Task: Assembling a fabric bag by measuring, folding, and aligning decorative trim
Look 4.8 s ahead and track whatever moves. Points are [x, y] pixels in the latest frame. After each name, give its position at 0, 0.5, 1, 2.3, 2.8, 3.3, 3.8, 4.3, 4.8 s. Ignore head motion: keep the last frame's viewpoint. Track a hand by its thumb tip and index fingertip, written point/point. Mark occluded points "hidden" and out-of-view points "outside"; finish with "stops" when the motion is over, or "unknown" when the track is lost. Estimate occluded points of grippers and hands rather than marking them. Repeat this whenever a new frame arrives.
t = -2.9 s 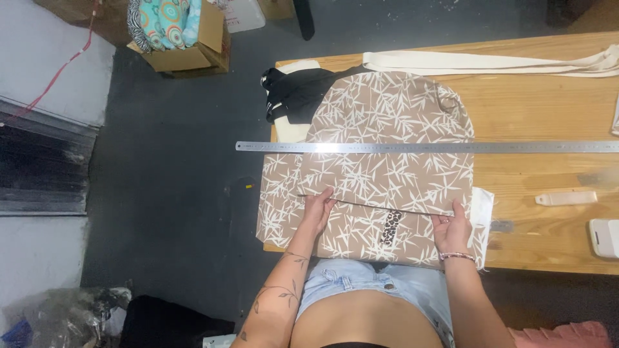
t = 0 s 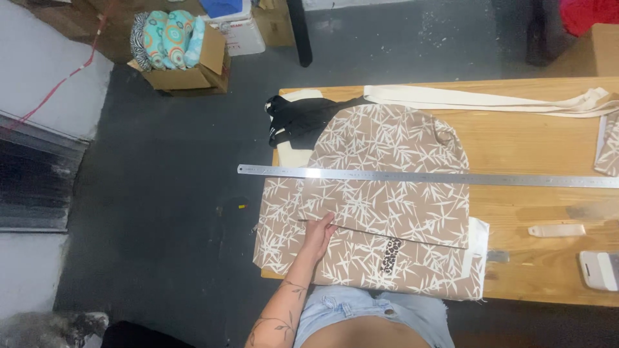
left hand: [333, 214]/[333, 216] [334, 214]/[334, 217] [333, 207]/[336, 203] [313, 204]/[319, 206] [308, 209]/[309, 209] [361, 241]/[362, 238] [384, 235]/[379, 206] [370, 243]/[374, 224] [377, 254]/[382, 237]

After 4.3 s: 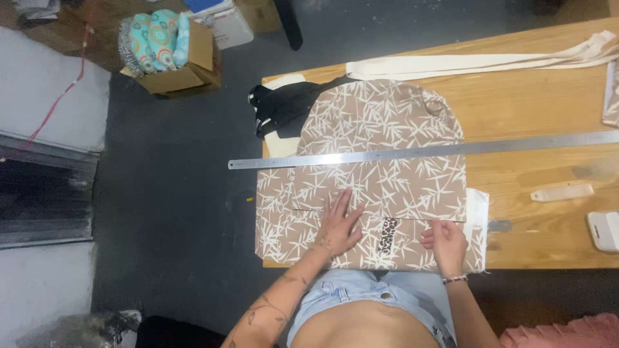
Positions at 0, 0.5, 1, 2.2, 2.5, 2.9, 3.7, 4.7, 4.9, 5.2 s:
leopard-print trim strip: [387, 237] [387, 237] [377, 233] [350, 236] [340, 226] [341, 217] [355, 232] [353, 206] [348, 207] [333, 232]
left hand: [362, 229]/[365, 208] [371, 238]/[375, 221] [373, 233]/[378, 219] [350, 250]/[345, 233] [343, 233]/[338, 229] [343, 232]/[340, 223] [349, 235]/[352, 236] [319, 208]/[322, 209] [324, 210]/[318, 212] [318, 199]/[320, 200]
right hand: [432, 221]/[430, 226] [396, 244]/[394, 235] [381, 234]/[384, 231] [353, 220]/[356, 225] [342, 227]/[350, 217] [338, 243]/[336, 221] [362, 228]/[359, 223] [372, 210]/[372, 207] [366, 211]/[364, 208] [346, 234]/[339, 228]

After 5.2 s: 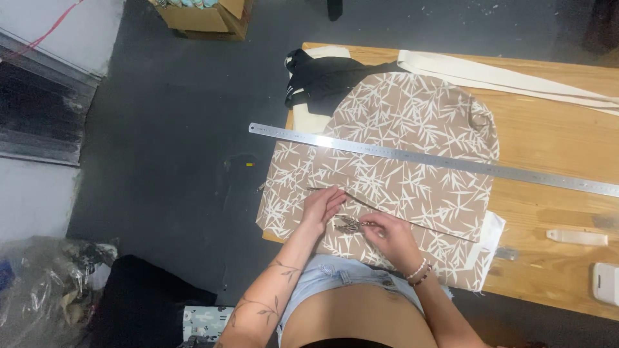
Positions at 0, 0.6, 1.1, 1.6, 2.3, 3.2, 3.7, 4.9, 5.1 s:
leopard-print trim strip: [349, 225] [351, 179] [351, 175] [353, 174] [353, 180] [347, 202] [344, 206] stops
left hand: [338, 187]/[338, 188] [346, 163]/[347, 167] [355, 176]/[355, 161] [353, 173]/[351, 165] [353, 178]/[353, 174] [348, 187]/[342, 196] [343, 194]/[340, 201] [343, 191]/[339, 200] [343, 189]/[340, 199]
right hand: [363, 230]/[357, 223] [359, 176]/[355, 172] [360, 169]/[354, 164] [360, 174]/[359, 167] [360, 182]/[358, 178] [353, 199]/[352, 198] [359, 209]/[360, 205] [353, 211]/[343, 204] [359, 211]/[349, 206]

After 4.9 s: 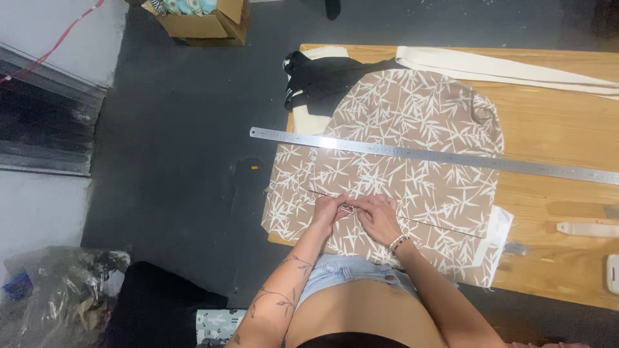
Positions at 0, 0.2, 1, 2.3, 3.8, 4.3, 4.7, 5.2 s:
leopard-print trim strip: [346, 208] [347, 207] [352, 197] [361, 167] [360, 179] stops
left hand: [347, 192]/[344, 201] [348, 190]/[345, 200] [340, 189]/[347, 192] [360, 164]/[355, 148] [366, 174]/[355, 175] [362, 180]/[353, 180] stops
right hand: [359, 212]/[348, 205] [364, 211]/[354, 207] [356, 196]/[351, 193] [362, 167]/[369, 154] [364, 179]/[366, 169] [357, 184]/[360, 174] [356, 182]/[361, 174] [360, 176]/[362, 166]

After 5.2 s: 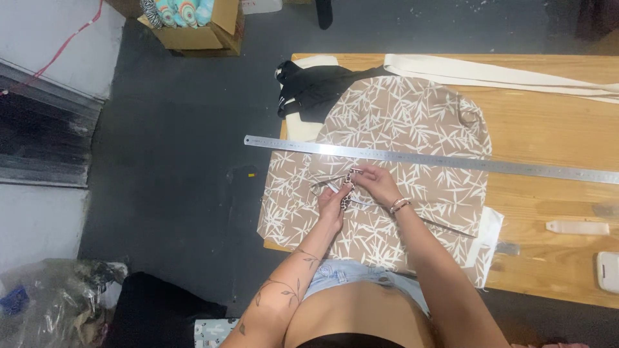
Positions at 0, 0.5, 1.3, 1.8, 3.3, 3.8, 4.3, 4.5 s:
leopard-print trim strip: [348, 187] [349, 187] [392, 220] [436, 226] [533, 250] [523, 209] [499, 191] [500, 187]
left hand: [352, 184]/[344, 183] [353, 184]/[346, 184] [367, 202]/[384, 207] [430, 242]/[435, 242] [538, 251]/[531, 265] [507, 201]/[512, 200] [486, 168]/[491, 164] [495, 168]/[500, 152]
right hand: [351, 179]/[353, 169] [360, 166]/[363, 162] [400, 209]/[397, 201] [442, 241]/[445, 234] [535, 239]/[525, 237] [529, 201]/[529, 195] [498, 172]/[504, 171] [496, 175]/[501, 174]

